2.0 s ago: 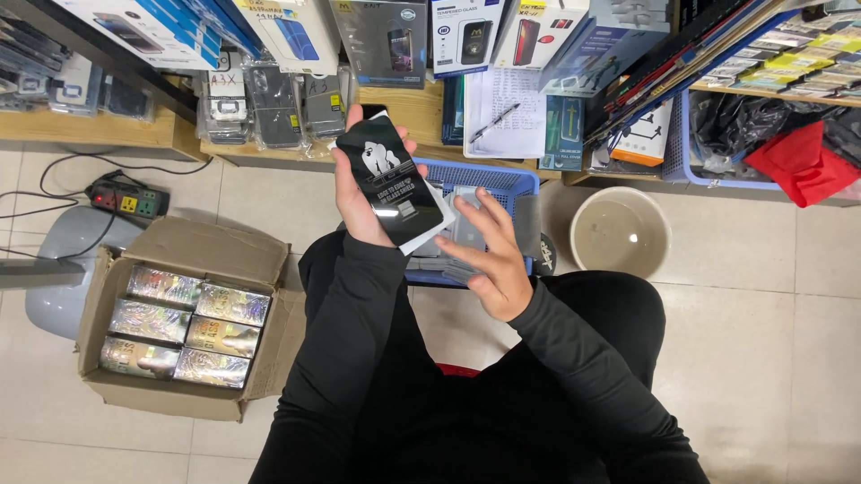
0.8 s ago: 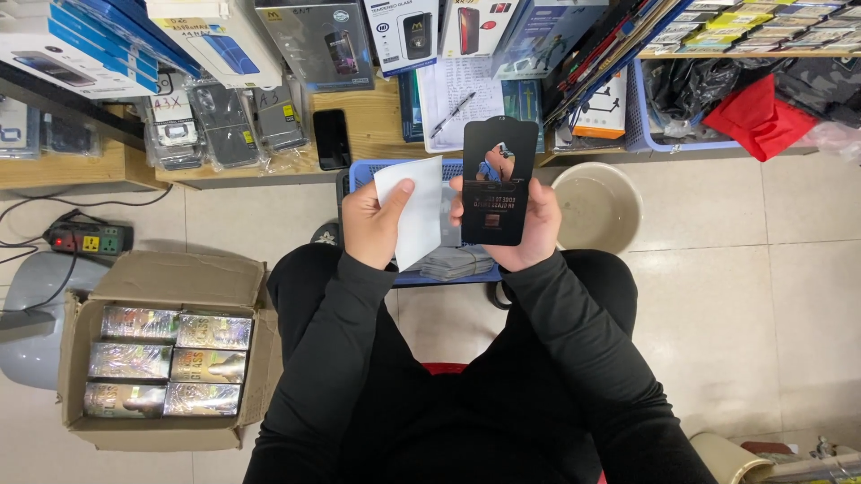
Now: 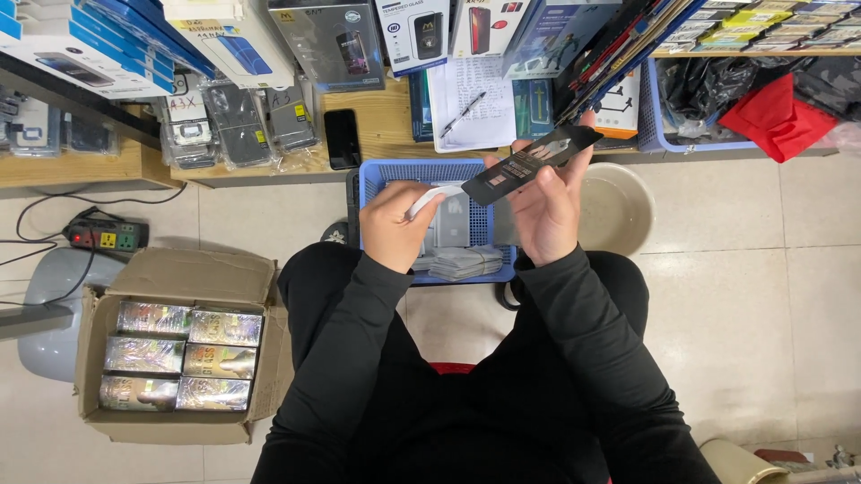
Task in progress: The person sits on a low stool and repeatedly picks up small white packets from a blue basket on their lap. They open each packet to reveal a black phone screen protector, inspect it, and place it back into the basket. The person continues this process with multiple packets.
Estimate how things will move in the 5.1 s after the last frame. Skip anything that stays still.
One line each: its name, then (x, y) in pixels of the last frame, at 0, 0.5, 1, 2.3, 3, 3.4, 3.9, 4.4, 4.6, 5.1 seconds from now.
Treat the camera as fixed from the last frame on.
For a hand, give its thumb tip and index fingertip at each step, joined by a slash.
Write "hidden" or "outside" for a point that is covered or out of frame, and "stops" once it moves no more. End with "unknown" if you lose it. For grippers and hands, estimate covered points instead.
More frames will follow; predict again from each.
black screen protector: (531, 164) (484, 188) hidden hidden hidden hidden hidden hidden hidden hidden
white paper sleeve: (433, 200) (446, 209) (447, 229) (456, 205) (447, 201) (393, 164) (402, 212) (407, 207) (406, 210) hidden
left hand: (438, 192)/(438, 190) (450, 199)/(458, 191) (452, 201)/(446, 197) (458, 197)/(451, 214) (447, 189)/(444, 202) (391, 160)/(395, 162) (398, 220)/(389, 216) (420, 222)/(388, 204) (425, 228)/(391, 204) (426, 196)/(424, 203)
right hand: (544, 165)/(588, 116) (483, 187)/(541, 128) (461, 205)/(460, 185) (465, 196)/(454, 214) (475, 173)/(468, 191) (452, 214)/(446, 230) (461, 227)/(471, 222) (443, 226)/(475, 205) (452, 224)/(474, 214) (457, 209)/(459, 209)

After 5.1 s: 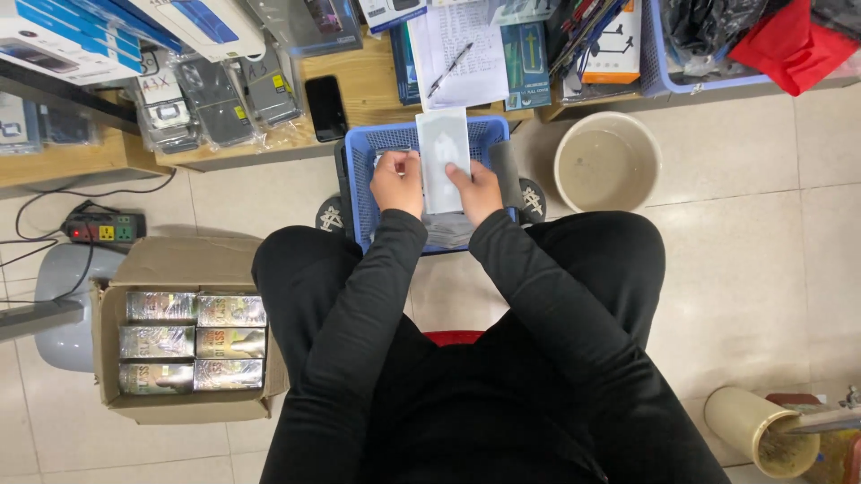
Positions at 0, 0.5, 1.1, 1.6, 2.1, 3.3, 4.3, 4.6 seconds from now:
black screen protector: hidden hidden hidden hidden hidden hidden (417, 84) (463, 122)
white paper sleeve: (444, 160) (423, 113) (462, 53) (461, 71) (465, 67) (433, 99) (410, 127) (451, 174)
left hand: (414, 156)/(412, 164) (370, 98)/(364, 125) (372, 103)/(379, 123) (369, 123)/(361, 140) (362, 129)/(369, 146) (368, 117)/(370, 127) (384, 119)/(464, 133) (447, 166)/(489, 168)
right hand: (447, 166)/(449, 167) (438, 131)/(440, 135) (475, 115)/(478, 125) (473, 119)/(477, 130) (479, 116)/(484, 128) (451, 146)/(455, 152) (429, 198)/(425, 197) (501, 120)/(469, 106)

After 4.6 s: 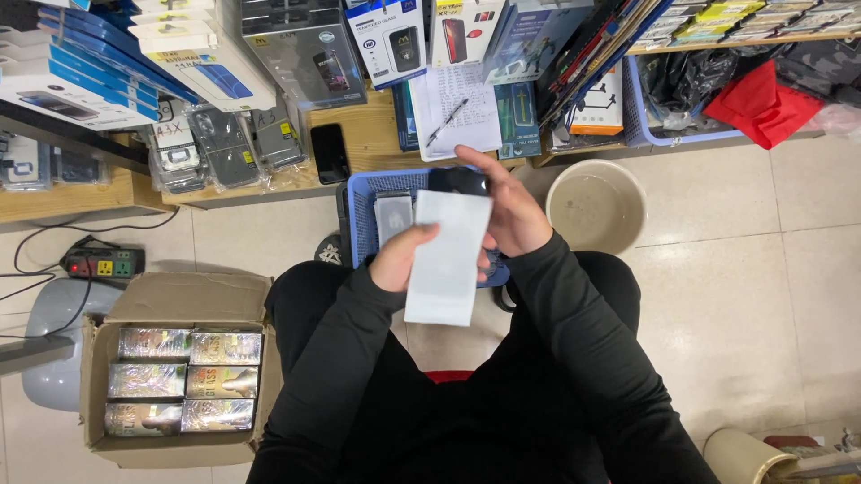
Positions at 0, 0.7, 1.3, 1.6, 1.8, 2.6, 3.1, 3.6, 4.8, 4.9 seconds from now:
black screen protector: (457, 186) (493, 193) (454, 256) (445, 251) (431, 246) (383, 224) (401, 229) (431, 249) (441, 247) (442, 247)
white paper sleeve: (447, 258) (468, 285) (444, 264) (436, 255) (423, 249) (372, 221) (391, 227) (419, 245) (428, 248) (429, 248)
left hand: (443, 226)/(482, 226) (445, 225)/(514, 255) (429, 206)/(492, 224) (413, 205)/(476, 215) (396, 196)/(460, 203) (333, 181)/(393, 161) (354, 169)/(430, 168) (410, 207)/(452, 204) (419, 213)/(448, 208) (425, 212)/(460, 200)
right hand: (492, 186)/(463, 170) (562, 133)/(515, 123) (491, 183)/(452, 185) (490, 192)/(461, 154) (469, 211)/(453, 159) (400, 319)/(368, 269) (416, 305)/(383, 261) (466, 252)/(440, 189) (446, 261)/(423, 198) (448, 258)/(427, 191)

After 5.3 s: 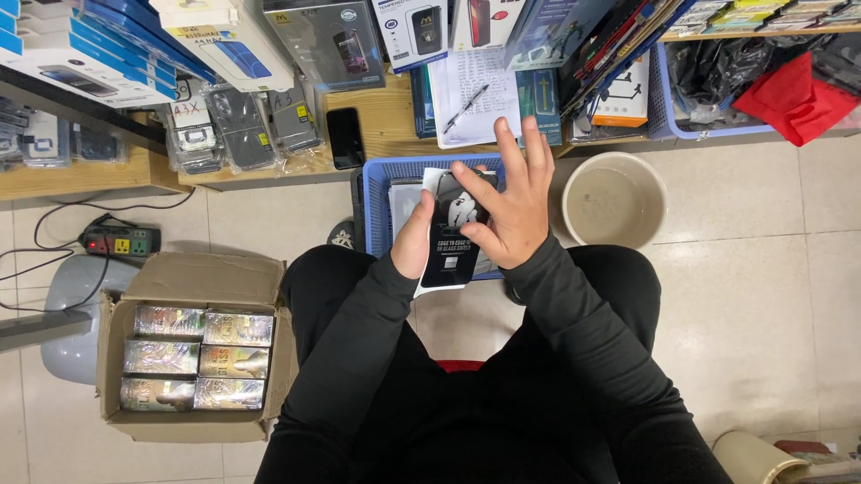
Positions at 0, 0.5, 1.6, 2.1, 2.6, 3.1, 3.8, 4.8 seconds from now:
black screen protector: (456, 230) (444, 217) (347, 177) (364, 180) (368, 179) (401, 192) (459, 208) (506, 172)
white paper sleeve: (444, 231) (430, 221) (334, 176) (352, 179) (357, 180) (375, 187) (439, 201) (412, 197)
left hand: (436, 194)/(474, 171) (406, 181)/(455, 169) (284, 153)/(327, 117) (299, 154)/(334, 113) (304, 154)/(335, 114) (362, 157)/(373, 122) (474, 219)/(446, 143) (409, 167)/(433, 159)
right hand: (463, 237)/(452, 165) (471, 224)/(467, 147) (457, 253)/(409, 218) (439, 276)/(413, 220) (439, 285)/(415, 222) (430, 307)/(400, 256) (481, 204)/(489, 135) (547, 168)/(499, 140)

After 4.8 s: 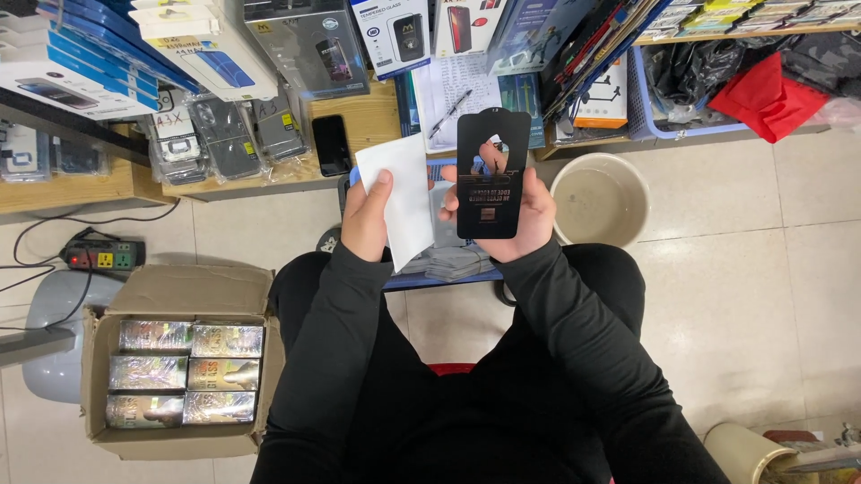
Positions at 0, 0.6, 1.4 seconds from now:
black screen protector: (491, 175) (473, 186) (413, 197)
left hand: (395, 172)/(419, 164) (385, 171)/(402, 153) (384, 195)/(400, 144)
right hand: (532, 170)/(483, 144) (510, 182)/(468, 154) (425, 245)/(455, 163)

